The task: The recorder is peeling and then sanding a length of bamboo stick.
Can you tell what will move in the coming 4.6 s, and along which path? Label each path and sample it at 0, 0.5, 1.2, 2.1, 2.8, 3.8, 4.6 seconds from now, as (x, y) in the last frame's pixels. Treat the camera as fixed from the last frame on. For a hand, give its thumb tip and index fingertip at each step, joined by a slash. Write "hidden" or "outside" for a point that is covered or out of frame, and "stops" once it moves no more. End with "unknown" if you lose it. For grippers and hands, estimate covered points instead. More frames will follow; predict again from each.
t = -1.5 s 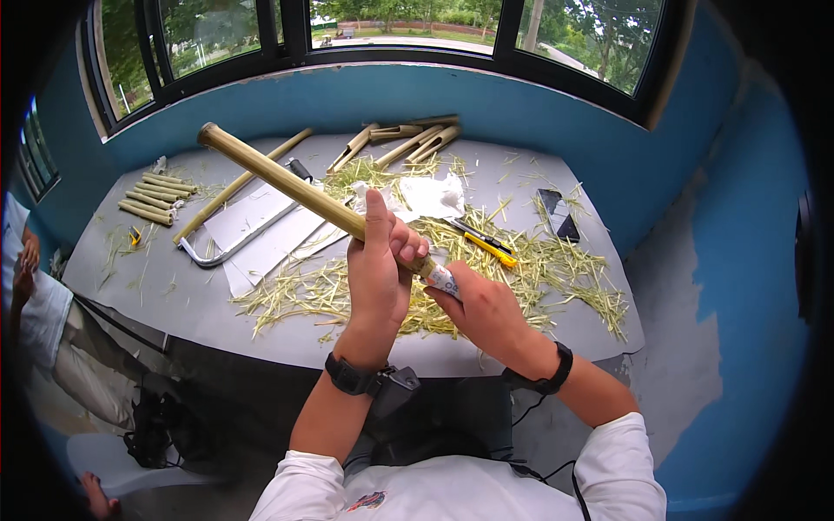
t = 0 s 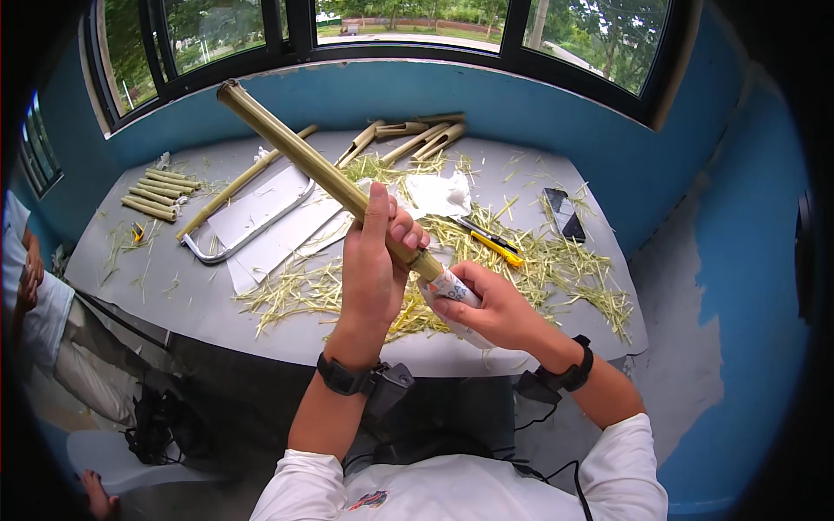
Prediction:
long bamboo stick with a node: (361, 206) (375, 207) (381, 200) (357, 241) (358, 235) (349, 240) (343, 233)
folded sandpaper with printed backing: (457, 303) (461, 323) (461, 311) (447, 303) (465, 319) (434, 277) (462, 298)
left hand: (369, 185)/(388, 216) (361, 187)/(394, 216) (357, 189)/(393, 201) (311, 211)/(336, 219) (310, 203)/(335, 210) (315, 214)/(332, 221) (294, 206)/(318, 212)
right hand: (437, 306)/(441, 285) (442, 309)/(432, 313) (442, 297)/(436, 284) (446, 298)/(451, 297) (453, 296)/(450, 297) (432, 289)/(445, 280) (462, 294)/(461, 287)

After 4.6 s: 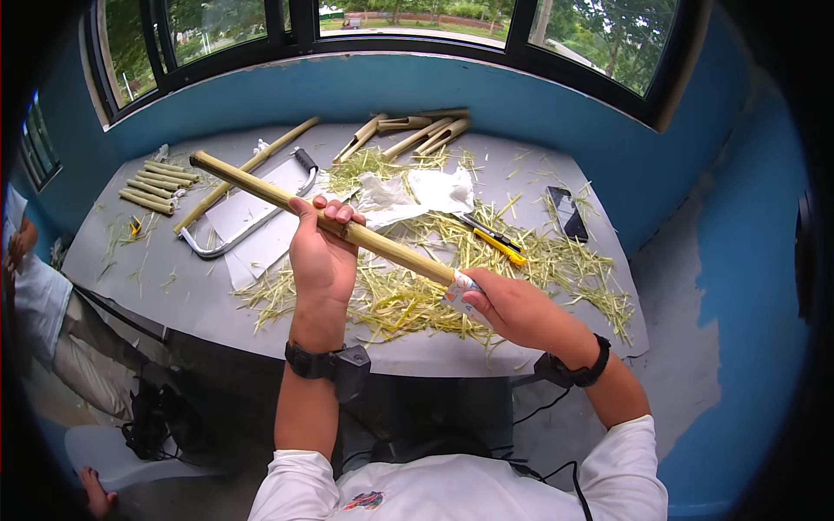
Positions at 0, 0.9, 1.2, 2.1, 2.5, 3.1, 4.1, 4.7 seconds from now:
long bamboo stick with a node: (347, 229) (376, 219) (355, 236) (362, 222) (355, 224) (352, 233) (415, 203) (496, 241)
folded sandpaper with printed backing: (468, 298) (453, 298) (473, 323) (430, 302) (451, 321) (447, 320) (498, 260) (479, 252)
left hand: (296, 200)/(321, 207) (378, 211)/(399, 223) (316, 202)/(340, 211) (336, 206)/(378, 223) (325, 207)/(359, 206) (313, 203)/(339, 203) (415, 277)/(419, 298) (450, 329)/(439, 335)
right hand: (468, 294)/(467, 287) (443, 277)/(448, 288) (458, 297)/(447, 303) (416, 273)/(411, 285) (432, 294)/(419, 291) (440, 304)/(434, 301) (528, 229)/(494, 227) (521, 221)/(481, 220)

